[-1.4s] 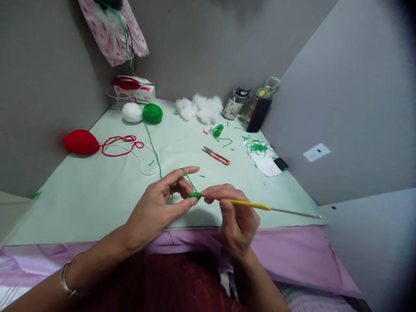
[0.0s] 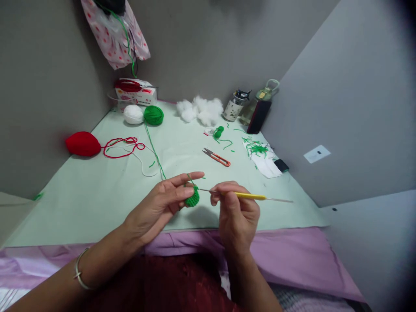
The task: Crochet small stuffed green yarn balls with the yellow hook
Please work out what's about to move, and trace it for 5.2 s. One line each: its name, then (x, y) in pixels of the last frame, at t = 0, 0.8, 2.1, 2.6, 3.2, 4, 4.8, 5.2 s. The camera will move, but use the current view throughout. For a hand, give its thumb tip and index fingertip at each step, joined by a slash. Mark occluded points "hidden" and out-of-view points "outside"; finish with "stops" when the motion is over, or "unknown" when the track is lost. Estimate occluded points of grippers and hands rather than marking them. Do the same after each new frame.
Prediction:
yellow-handled crochet hook: (242, 195) (242, 193) (243, 204) (234, 191) (234, 191) (240, 187) (230, 241) (233, 222)
small green crochet piece: (192, 198) (195, 203) (191, 199) (191, 208) (199, 201) (193, 201) (191, 195) (188, 189)
left hand: (199, 188)/(203, 175) (199, 201)/(203, 177) (196, 192)/(205, 180) (195, 199)/(211, 179) (207, 205)/(205, 172) (203, 203)/(202, 175) (197, 194)/(199, 173) (193, 187)/(194, 164)
right hand: (225, 192)/(214, 192) (224, 193)/(213, 195) (221, 196)/(212, 193) (223, 189)/(214, 190) (220, 189)/(212, 192) (226, 188)/(215, 193) (205, 211)/(193, 207) (203, 205)/(195, 197)

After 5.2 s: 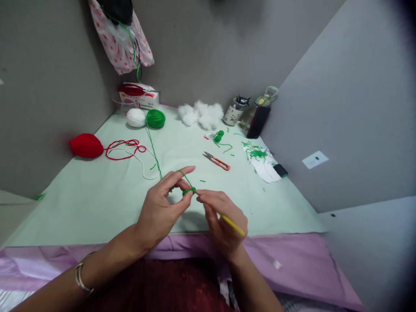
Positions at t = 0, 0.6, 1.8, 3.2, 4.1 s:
yellow-handled crochet hook: (233, 225) (210, 233) (234, 187) (237, 213) (239, 202)
small green crochet piece: (189, 192) (198, 192) (190, 194) (197, 201) (199, 206)
left hand: (194, 190)/(195, 167) (202, 192)/(196, 166) (200, 198)/(207, 179) (203, 190)/(207, 175) (210, 200)/(209, 171)
right hand: (203, 208)/(196, 200) (200, 202)/(190, 193) (226, 184)/(217, 192) (208, 196)/(202, 190) (215, 194)/(210, 192)

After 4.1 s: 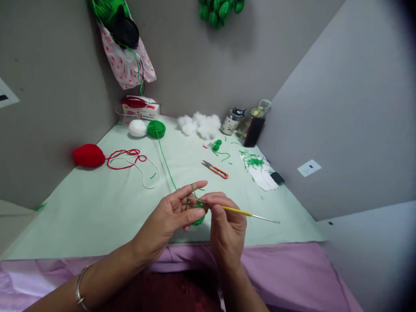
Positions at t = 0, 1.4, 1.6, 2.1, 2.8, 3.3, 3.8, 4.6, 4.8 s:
yellow-handled crochet hook: (235, 211) (238, 215) (238, 216) (236, 202) (237, 199) (246, 212) (234, 260) (233, 224) (222, 248)
small green crochet piece: (198, 215) (201, 215) (201, 214) (188, 214) (195, 214) (193, 209) (189, 204) (185, 200) (184, 200)
left hand: (208, 208)/(207, 181) (204, 209)/(205, 184) (203, 204)/(207, 186) (196, 203)/(203, 185) (200, 214)/(202, 181) (198, 209)/(200, 181) (193, 203)/(190, 173) (188, 200)/(187, 173) (187, 199)/(186, 172)
right hand: (213, 202)/(208, 201) (213, 205)/(210, 203) (215, 205)/(211, 203) (227, 199)/(218, 202) (226, 197)/(216, 203) (221, 207)/(212, 208) (204, 225)/(197, 218) (207, 210)/(196, 212) (199, 217)/(189, 214)

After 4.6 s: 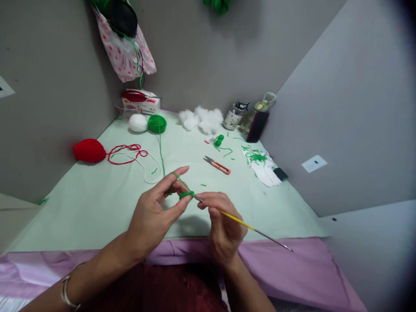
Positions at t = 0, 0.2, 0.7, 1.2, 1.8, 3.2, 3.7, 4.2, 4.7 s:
yellow-handled crochet hook: (237, 220) (225, 243) (205, 247) (214, 257) (235, 207) (248, 215) (248, 220) (235, 212) (240, 199)
small green crochet piece: (187, 195) (186, 195) (183, 192) (188, 197) (186, 194) (191, 204) (193, 209) (197, 215) (193, 209)
left hand: (190, 195)/(189, 168) (189, 195)/(188, 167) (184, 190)/(189, 173) (188, 196)/(190, 177) (189, 196)/(190, 175) (191, 204)/(200, 180) (195, 202)/(200, 180) (202, 209)/(196, 169) (197, 204)/(198, 172)
right hand: (210, 205)/(199, 207) (201, 212)/(192, 209) (192, 212)/(183, 204) (198, 215)/(189, 212) (213, 198)/(206, 198) (225, 209)/(216, 210) (221, 208)/(214, 206) (213, 206)/(206, 207) (225, 196)/(215, 203)

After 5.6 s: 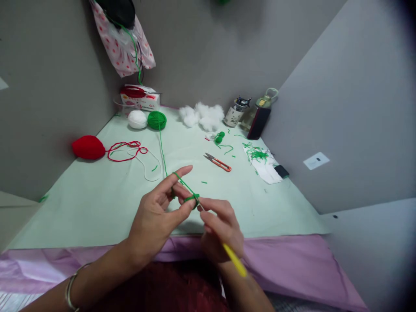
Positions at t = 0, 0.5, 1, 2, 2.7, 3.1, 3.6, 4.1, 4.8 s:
yellow-handled crochet hook: (235, 259) (224, 238) (247, 203) (240, 220) (249, 217) (243, 223) (251, 205) (218, 251) (220, 237)
small green crochet piece: (192, 198) (196, 200) (193, 207) (193, 199) (194, 202) (198, 204) (194, 204) (191, 203) (197, 204)
left hand: (197, 196)/(193, 169) (204, 200)/(193, 168) (200, 199)/(200, 174) (199, 193)/(200, 180) (200, 192)/(199, 173) (203, 196)/(197, 169) (199, 199)/(197, 168) (199, 201)/(197, 171) (205, 200)/(202, 173)
right hand: (205, 218)/(198, 213) (202, 210)/(196, 202) (225, 198)/(215, 203) (214, 205)/(206, 199) (226, 206)/(215, 202) (220, 208)/(210, 201) (228, 199)/(216, 202) (199, 213)/(190, 207) (203, 208)/(199, 198)

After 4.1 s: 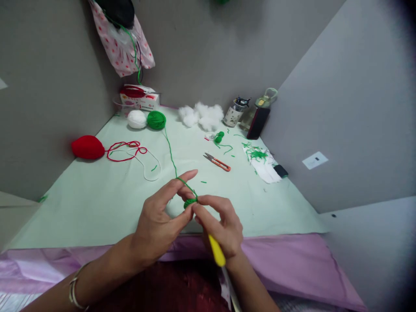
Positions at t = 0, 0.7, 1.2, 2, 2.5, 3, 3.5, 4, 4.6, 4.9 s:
yellow-handled crochet hook: (217, 250) (219, 237) (237, 199) (243, 191) (241, 227) (249, 213) (248, 211) (244, 227) (232, 238) (222, 239)
small green crochet piece: (190, 203) (197, 204) (196, 206) (196, 206) (194, 198) (197, 200) (197, 199) (196, 199) (195, 191) (197, 194)
left hand: (198, 201)/(196, 171) (204, 199)/(201, 173) (203, 199)/(207, 181) (202, 207)/(209, 182) (194, 201)/(205, 181) (198, 203)/(203, 179) (198, 202)/(206, 181) (196, 202)/(205, 184) (193, 195)/(195, 170) (198, 198)/(193, 166)
right hand: (199, 213)/(189, 207) (202, 208)/(198, 197) (216, 195)/(206, 194) (229, 192)/(219, 198) (213, 212)/(201, 210) (223, 207)/(212, 207) (222, 207)/(209, 206) (214, 214)/(203, 212) (206, 211)/(198, 206) (201, 209)/(194, 203)

